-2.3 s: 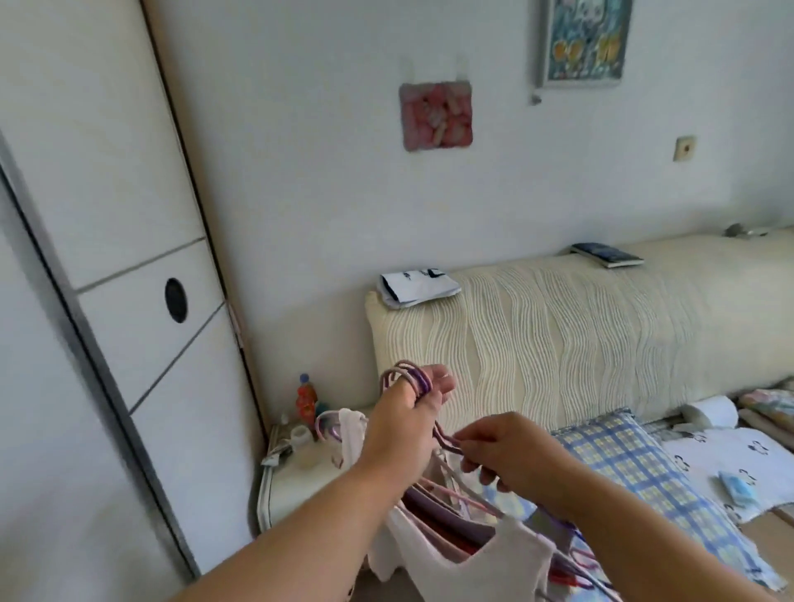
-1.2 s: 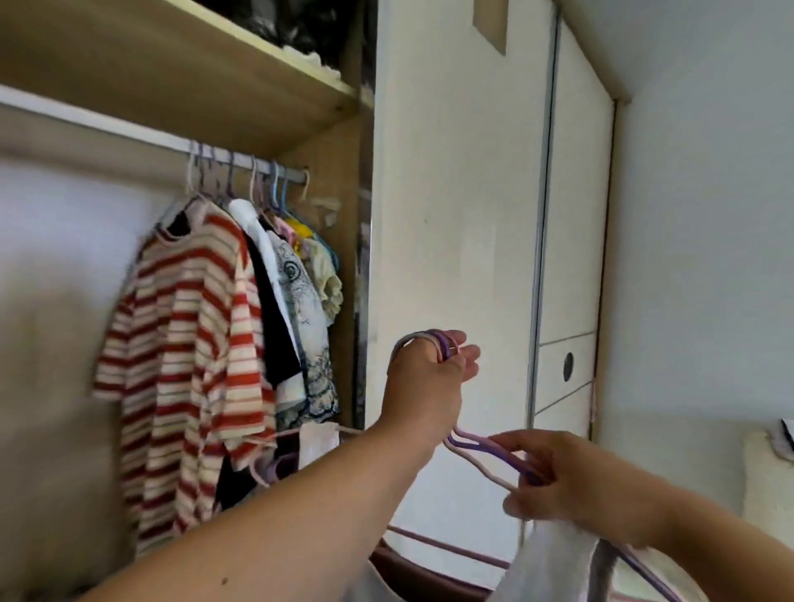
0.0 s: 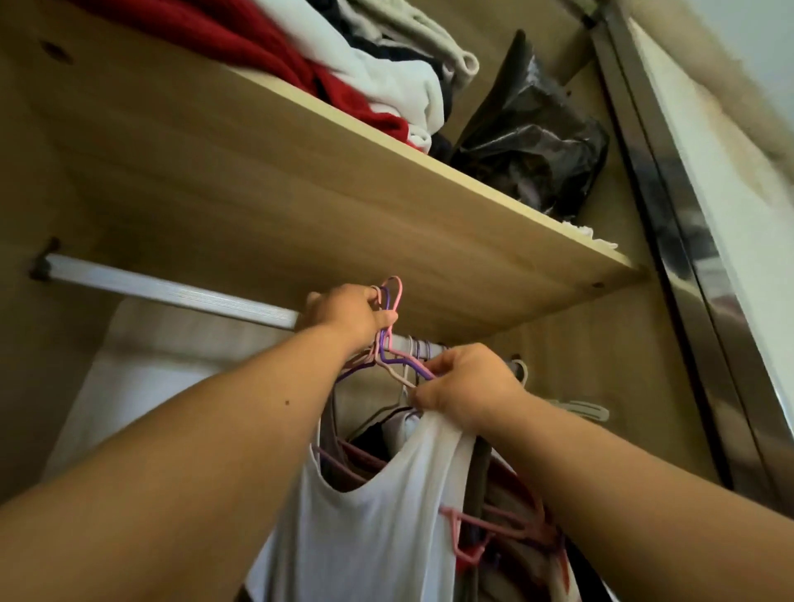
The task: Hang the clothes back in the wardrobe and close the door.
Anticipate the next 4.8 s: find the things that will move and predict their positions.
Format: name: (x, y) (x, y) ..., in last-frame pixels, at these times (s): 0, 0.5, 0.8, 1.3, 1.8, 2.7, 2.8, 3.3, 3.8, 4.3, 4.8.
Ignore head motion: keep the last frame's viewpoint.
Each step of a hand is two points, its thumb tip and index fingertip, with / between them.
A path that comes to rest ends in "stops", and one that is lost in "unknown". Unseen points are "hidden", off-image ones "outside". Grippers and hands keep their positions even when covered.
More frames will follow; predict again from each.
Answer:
bunch of tank tops on hangers: (385, 509) (371, 525) (362, 519) (351, 575) outside stops
left hand: (395, 310)/(379, 293) (378, 349)/(371, 309) (376, 350)/(362, 315) (397, 373)/(395, 322) unknown
right hand: (406, 394)/(412, 388) (386, 407)/(394, 414) (421, 408)/(412, 401) (456, 405)/(454, 355) unknown

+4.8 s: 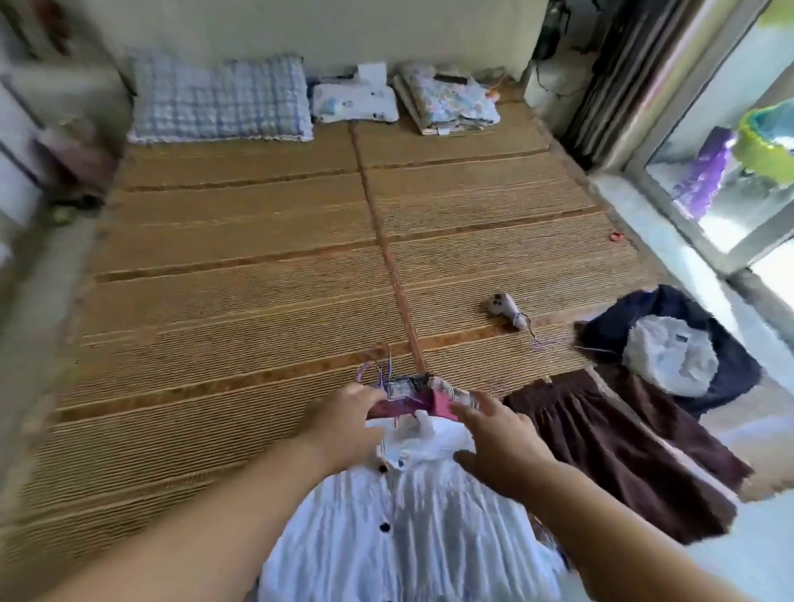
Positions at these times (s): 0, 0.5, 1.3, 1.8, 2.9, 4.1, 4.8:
bunch of white, pink and plaid shirts on hangers: (403, 509) (403, 509) (390, 461) (373, 493) hidden hidden hidden
left hand: (386, 427)/(389, 390) (396, 417)/(382, 392) (389, 378)/(388, 380) (377, 394)/(391, 401) unknown
right hand: (452, 450)/(446, 398) (428, 413)/(425, 380) (415, 407)/(413, 399) (415, 446)/(428, 440) unknown

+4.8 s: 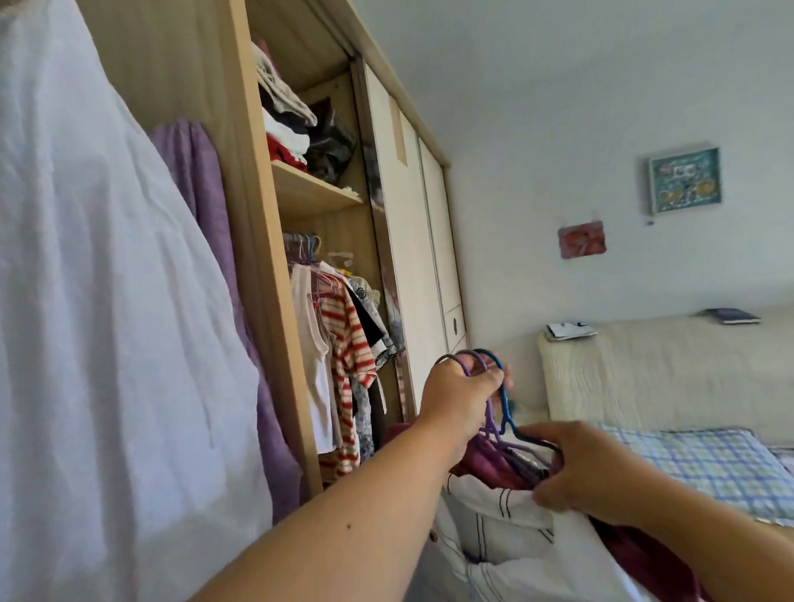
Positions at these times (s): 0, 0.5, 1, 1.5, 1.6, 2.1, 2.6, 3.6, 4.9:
bunch of white, pink and plaid shirts on hangers: (521, 546) (422, 376) (365, 333) (299, 308) (287, 300) (240, 297) (242, 305) (282, 320) hidden
left hand: (494, 376)/(511, 380) (405, 284)/(411, 286) (337, 249)/(343, 248) (275, 221)/(282, 225) (268, 214)/(271, 218) (228, 224)/(221, 213) (231, 239)/(214, 212) (328, 280)/(320, 255) outside
right hand: (538, 500)/(505, 430) (427, 346)/(409, 319) (354, 302)/(340, 278) (297, 272)/(290, 266) (285, 262)/(279, 256) (239, 247)/(236, 240) (243, 254)/(241, 257) (334, 280)/(331, 253) outside

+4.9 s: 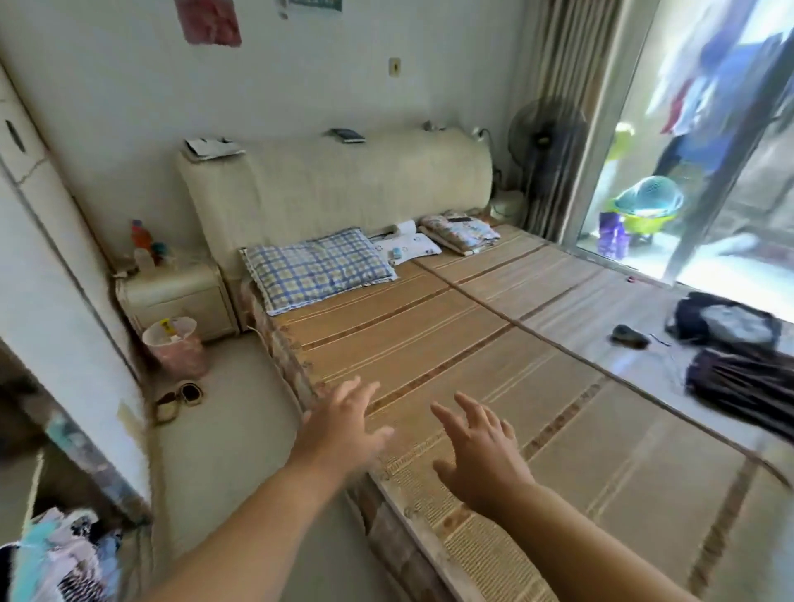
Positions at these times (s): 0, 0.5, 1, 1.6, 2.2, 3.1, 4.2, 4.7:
brown shorts on a purple hanger: (744, 387) (744, 387) (744, 387) (744, 387) (744, 387) (744, 387) outside outside
left hand: (392, 421)/(377, 372) outside outside outside outside (758, 338)/(735, 333) (767, 349)/(742, 340) outside
right hand: (427, 457)/(428, 394) outside unknown

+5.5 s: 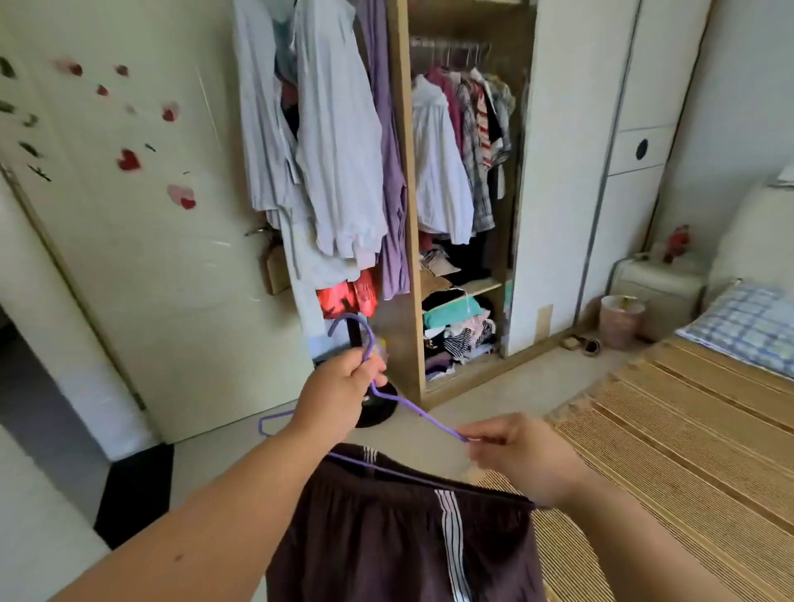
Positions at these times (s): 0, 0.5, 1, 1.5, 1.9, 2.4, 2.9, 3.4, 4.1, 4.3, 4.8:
brown shorts on a purple hanger: (403, 534) (364, 326) (381, 268) (439, 227) (472, 165) (477, 144) (461, 130) (432, 111) (401, 114) (398, 116) (403, 136)
left hand: (375, 359)/(388, 373) (343, 248)/(352, 247) (383, 213)/(387, 212) (440, 169)/(446, 170) (454, 117)/(461, 113) (454, 90)/(460, 85) (447, 80)/(448, 72) (418, 54)/(415, 22) (404, 44)/(396, 17) (405, 44)/(396, 17) (416, 51)/(409, 20)
right hand: (463, 447)/(448, 439) (392, 288)/(385, 280) (407, 241)/(398, 236) (462, 196)/(455, 193) (483, 132)/(478, 127) (486, 109)/(483, 107) (469, 96)/(468, 98) (436, 70)/(436, 71) (399, 71)/(400, 73) (397, 75)/(401, 78) (430, 66)/(433, 43)

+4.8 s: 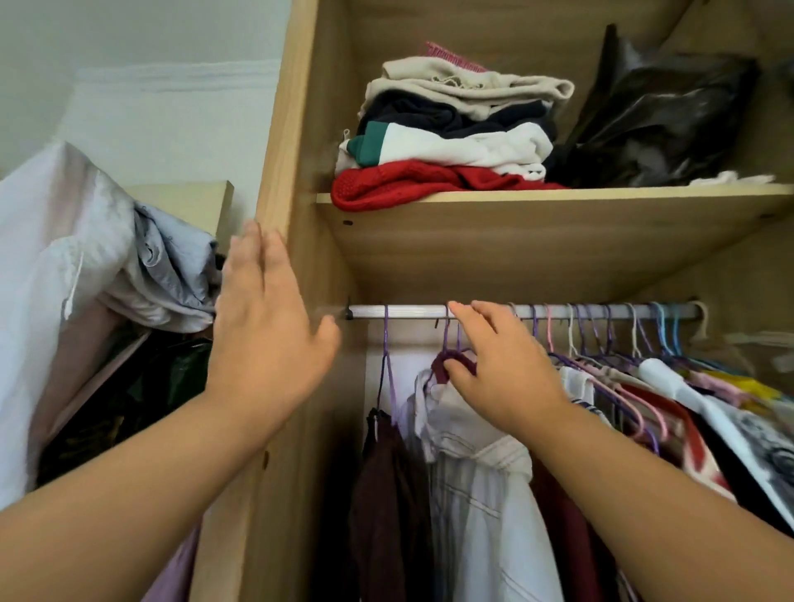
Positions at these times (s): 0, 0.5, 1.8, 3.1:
white sliding wardrobe door: hidden hidden outside (577, 331)
left hand: (328, 312)/(266, 222) outside outside (400, 532)/(263, 441)
right hand: (445, 355)/(450, 295) outside outside (396, 543)/(399, 442)

